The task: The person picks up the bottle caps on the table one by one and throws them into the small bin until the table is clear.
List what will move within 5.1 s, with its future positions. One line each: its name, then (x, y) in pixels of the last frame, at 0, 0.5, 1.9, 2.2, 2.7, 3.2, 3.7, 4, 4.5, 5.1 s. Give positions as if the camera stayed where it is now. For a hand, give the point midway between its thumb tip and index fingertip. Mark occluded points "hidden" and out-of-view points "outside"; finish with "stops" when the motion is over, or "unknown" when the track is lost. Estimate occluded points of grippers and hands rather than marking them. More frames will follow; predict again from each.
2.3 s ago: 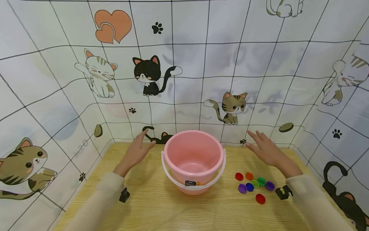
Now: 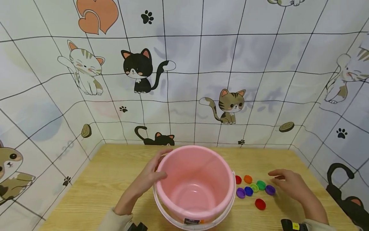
purple bottle cap: (270, 190) (269, 190) (273, 177) (271, 170) (272, 166) (268, 167) (262, 167) (258, 168) (261, 167) (253, 169)
right hand: (272, 177) (271, 186) (272, 176) (271, 169) (271, 166) (267, 166) (260, 167) (257, 168) (258, 167) (251, 168)

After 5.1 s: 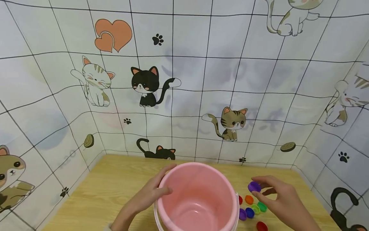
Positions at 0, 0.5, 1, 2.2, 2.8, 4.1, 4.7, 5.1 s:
purple bottle cap: (254, 187) (252, 187) (247, 188) (205, 180) (203, 176) (205, 212) stops
right hand: (252, 186) (249, 188) (245, 188) (205, 183) (202, 180) (251, 192) (262, 215) (259, 218)

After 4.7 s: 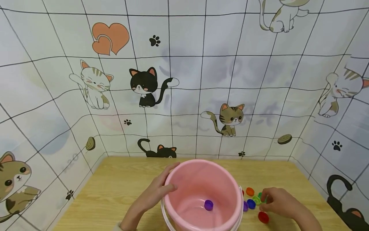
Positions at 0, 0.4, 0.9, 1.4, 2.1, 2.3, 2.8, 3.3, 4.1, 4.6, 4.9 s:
red bottle cap: (264, 218) (264, 218) (263, 220) (262, 216) (262, 215) (264, 212) (264, 207) (263, 205) (262, 195) (262, 192) (262, 187)
right hand: (262, 206) (259, 209) (259, 212) (263, 216) (264, 215) (264, 213) (263, 209) (261, 205) (258, 194) (259, 194) (259, 190)

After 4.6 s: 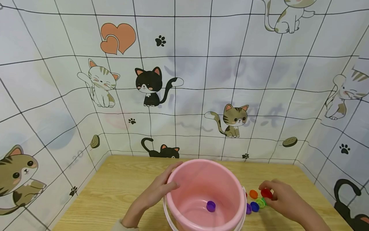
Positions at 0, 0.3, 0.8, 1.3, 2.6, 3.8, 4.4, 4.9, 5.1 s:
red bottle cap: (266, 193) (266, 189) (265, 186) (266, 185) (258, 180) (215, 160) (210, 167) (207, 165) (206, 175)
right hand: (263, 196) (263, 192) (262, 190) (263, 187) (254, 182) (214, 165) (210, 171) (207, 169) (208, 168)

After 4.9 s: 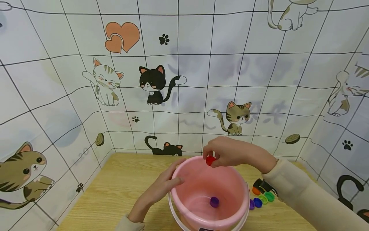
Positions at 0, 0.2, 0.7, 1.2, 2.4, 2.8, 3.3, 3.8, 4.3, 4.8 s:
red bottle cap: (211, 161) (210, 172) hidden hidden hidden hidden hidden hidden hidden hidden
right hand: (211, 165) (212, 165) (222, 161) (236, 162) (266, 184) (270, 189) (271, 191) (270, 194) (269, 196) (268, 197)

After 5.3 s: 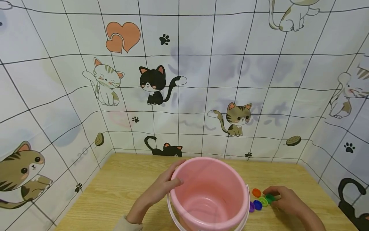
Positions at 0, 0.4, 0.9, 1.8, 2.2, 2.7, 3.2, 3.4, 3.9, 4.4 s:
green bottle cap: (270, 198) (270, 198) (271, 198) (272, 195) (272, 194) (271, 192) (270, 190) (270, 189) stops
right hand: (269, 200) (270, 199) (270, 199) (271, 195) (271, 193) (269, 191) (269, 190) stops

